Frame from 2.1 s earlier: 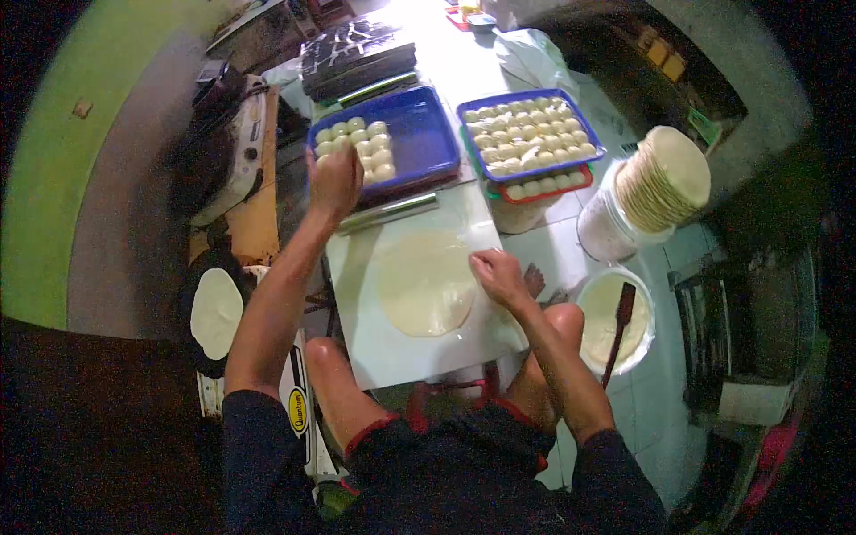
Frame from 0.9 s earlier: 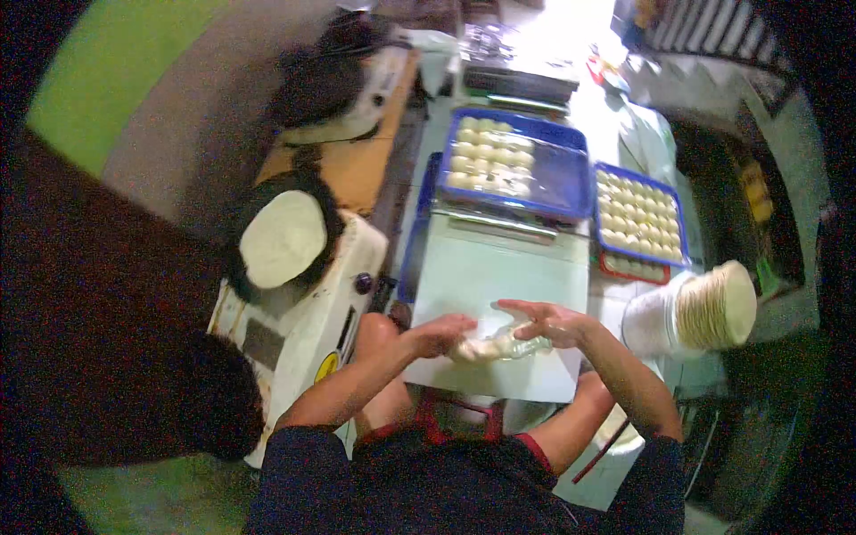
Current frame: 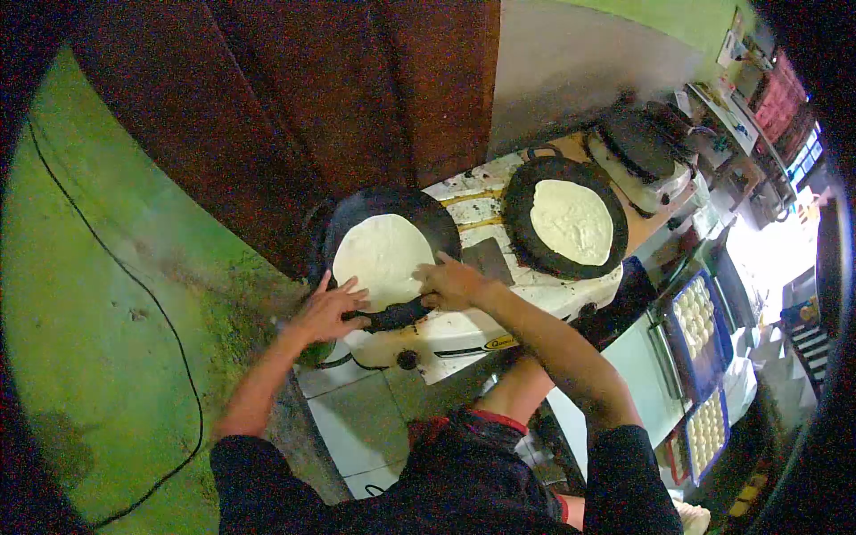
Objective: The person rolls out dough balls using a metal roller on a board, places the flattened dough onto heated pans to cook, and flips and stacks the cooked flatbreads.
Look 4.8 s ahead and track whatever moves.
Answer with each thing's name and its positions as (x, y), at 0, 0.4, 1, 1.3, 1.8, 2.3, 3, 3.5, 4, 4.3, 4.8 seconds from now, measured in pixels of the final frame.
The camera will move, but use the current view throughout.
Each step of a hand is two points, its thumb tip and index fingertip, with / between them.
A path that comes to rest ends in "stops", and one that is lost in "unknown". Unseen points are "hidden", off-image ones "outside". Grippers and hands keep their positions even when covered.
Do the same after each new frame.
metal rolling pin: (666, 358) (666, 358) (666, 358) (666, 358) (666, 358) (666, 358) (666, 358) (666, 358) (650, 375) (644, 396) (630, 406)
clear plastic sheet: hidden hidden hidden hidden (685, 371) (659, 392) (714, 379) (645, 411) (614, 412) stops
piece of pale dough: (711, 330) (711, 330) (711, 330) (711, 330) (711, 330) (710, 328) (632, 403) (629, 415) stops
left hand: (363, 320)/(364, 300) (379, 250)/(362, 223) (383, 237)/(361, 211) (642, 332)/(632, 301) (660, 317)/(644, 326) (633, 354)/(639, 325) (708, 355)/(709, 348) (651, 416)/(653, 411) (567, 435)/(577, 433) stops
right hand: (425, 293)/(418, 279) (388, 259)/(396, 227) (415, 354)/(412, 332) (636, 397)/(629, 393) (708, 411)/(705, 406) (708, 321)/(709, 325) (623, 397)/(641, 381) (661, 426)/(669, 420) (644, 380)/(662, 361) (643, 397)/(660, 381) (632, 402)/(652, 390)

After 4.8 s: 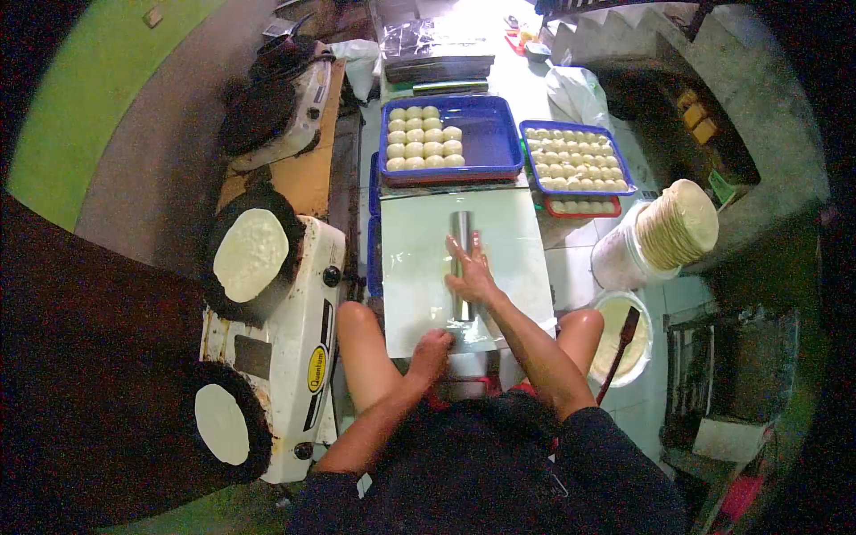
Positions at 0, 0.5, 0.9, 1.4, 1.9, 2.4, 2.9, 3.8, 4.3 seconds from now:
metal rolling pin: (463, 265) (470, 259) (456, 253) (481, 265) (465, 240) (458, 199) stops
long dark spatula: (618, 353) (618, 353) (618, 353) (618, 353) (618, 353) (617, 357) (610, 298) (243, 242) (298, 255)
round dough flatbread: (250, 254) (250, 254) (250, 254) (250, 254) (250, 254) (250, 254) (250, 254) (225, 255) (262, 258)
left hand: (444, 352)/(448, 343) (444, 355)/(448, 345) (443, 355)/(447, 344) (443, 351)/(449, 343) (452, 347)/(451, 345) (489, 280)/(484, 249) (438, 296)/(417, 266) (346, 344)/(341, 328) (244, 261)/(233, 240)
right hand: (450, 268)/(451, 238) (458, 261)/(460, 246) (447, 260)/(445, 223) (467, 288)/(455, 268) (461, 245)/(453, 223) (611, 352)/(642, 342) (607, 364)/(615, 350) (262, 244)/(255, 237) (368, 251)/(351, 246)

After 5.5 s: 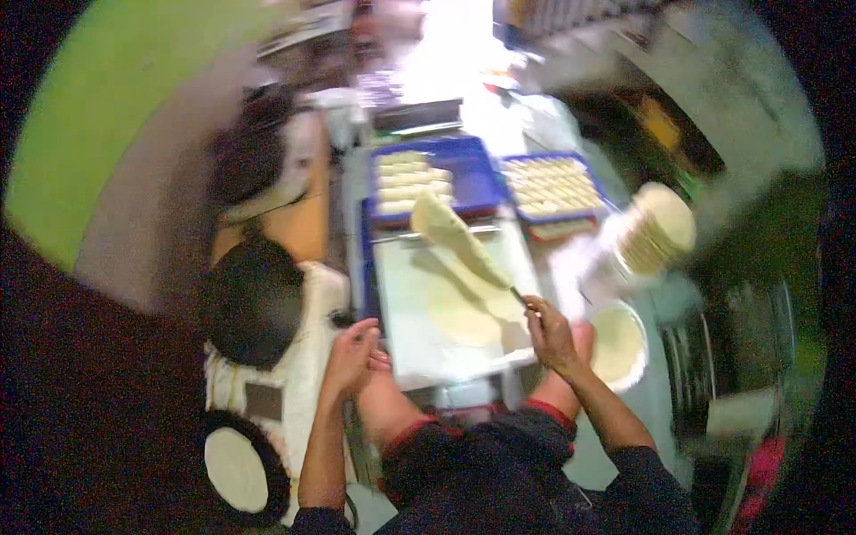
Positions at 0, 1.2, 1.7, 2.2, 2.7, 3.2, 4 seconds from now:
long dark spatula: (508, 286) (644, 365) (642, 350) (597, 310) stops
clear plastic sheet: (457, 308) (457, 308) (466, 303) (459, 190) (438, 202) stops
round dough flatbread: (457, 241) (615, 343) stops
piece of pale dough: (468, 302) (468, 302) (468, 302) (468, 302) (468, 304) (477, 329) (237, 288)
left hand: (378, 330)/(375, 321) (496, 351)/(497, 334) (463, 313)/(459, 304) (462, 193)/(459, 173) (450, 276)/(450, 270) (450, 322)/(455, 331) (246, 336)/(243, 324)
right hand: (531, 317)/(528, 298) (615, 404)/(615, 404) (623, 383)/(627, 382) (470, 252)/(470, 252) (476, 272)/(472, 262) (491, 309)/(467, 299) (278, 283)/(271, 285)

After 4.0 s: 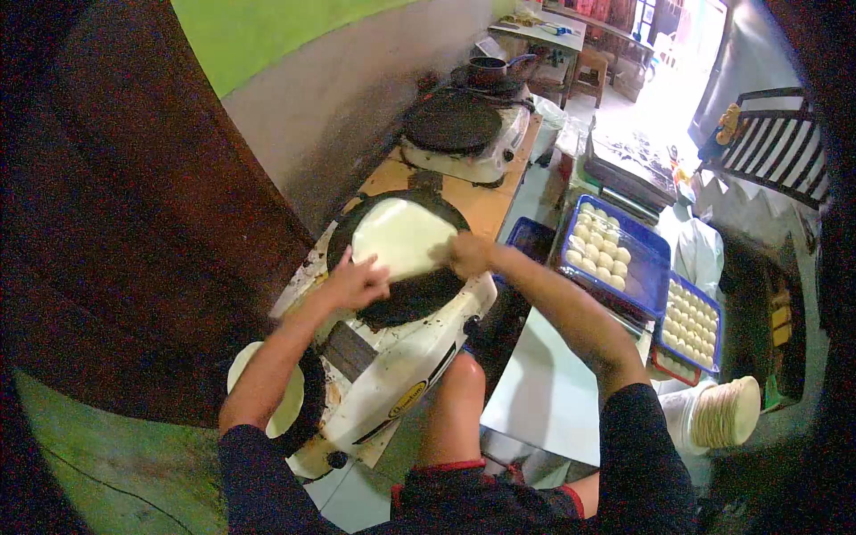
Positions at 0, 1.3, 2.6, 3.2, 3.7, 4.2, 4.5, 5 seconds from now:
metal rolling pin: (605, 312) (605, 312) (605, 312) (605, 312) (605, 312) (581, 360) (585, 360) (581, 371)
clear plastic sheet: (613, 274) (613, 274) (613, 274) (633, 326) (582, 390) (572, 387) stops
piece of pale dough: (622, 255) (622, 255) (635, 266) (570, 379) (580, 380) stops
left hand: (384, 290)/(386, 276) (504, 282)/(477, 284) (551, 306)/(545, 298) (616, 316)/(613, 307) (565, 408)/(570, 405) (532, 436)/(541, 429) stops
right hand: (450, 263)/(438, 258) (602, 324)/(593, 322) (636, 270)/(641, 260) (549, 365)/(576, 335) (639, 377)/(635, 374) (569, 371)/(576, 345) (574, 369)/(582, 346) (577, 371)/(589, 348)

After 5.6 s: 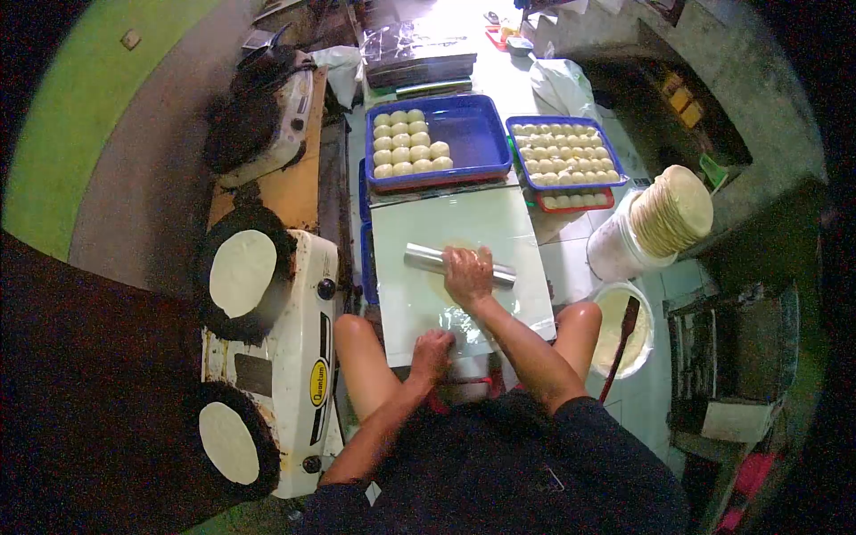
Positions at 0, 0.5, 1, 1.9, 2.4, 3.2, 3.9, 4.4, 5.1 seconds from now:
metal rolling pin: (459, 265) (460, 264) (464, 264) (424, 203) stops
long dark spatula: (621, 348) (621, 348) (621, 348) (621, 349) (596, 289) (246, 450) (288, 407) (271, 411) (630, 373)
round dough flatbread: (229, 441) (229, 441) (229, 441) (229, 441) (229, 441) (222, 458) (241, 440) (221, 424) (639, 329)
left hand: (447, 355)/(450, 343) (447, 357)/(448, 343) (445, 351)/(451, 345) (488, 271)/(487, 241) (451, 305)/(433, 272) (343, 438)/(325, 426) (231, 437)/(221, 447) (172, 450)/(164, 443) (536, 305)/(537, 295)
right hand: (444, 261)/(448, 252) (441, 280)/(425, 252) (467, 282)/(450, 258) (612, 358)/(643, 352) (604, 351)/(608, 335) (249, 455)/(237, 450) (324, 405)/(305, 405) (289, 422)/(268, 416) (635, 396)/(636, 390)

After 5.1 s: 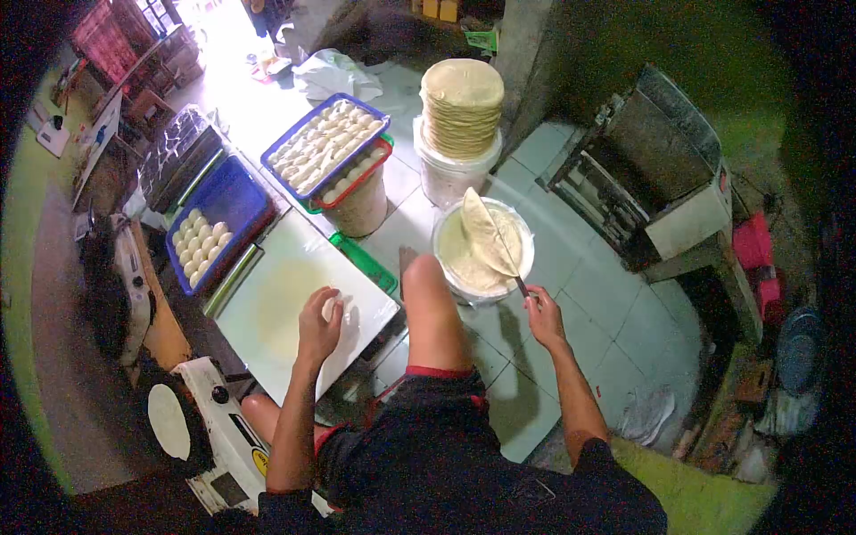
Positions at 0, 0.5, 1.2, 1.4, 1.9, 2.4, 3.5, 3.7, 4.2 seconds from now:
long dark spatula: (516, 277) (507, 279) (497, 253) (491, 251) (491, 251) (491, 251) hidden hidden hidden
clear plastic sheet: (297, 308) (297, 308) (306, 310) (281, 285) (228, 248) (228, 248) hidden hidden hidden
piece of pale dough: (292, 306) (292, 306) (292, 306) (292, 306) (300, 309) (300, 312) outside outside outside
left hand: (337, 303)/(333, 293) (320, 337)/(317, 330) (283, 331)/(275, 325) (210, 259)/(204, 253) (255, 302)/(245, 294) (265, 305)/(273, 310) outside outside outside
right hand: (528, 299)/(527, 290) (520, 300)/(526, 293) (495, 273)/(502, 266) (341, 266)/(343, 263) (263, 287)/(256, 282) (274, 280)/(276, 286) outside outside outside

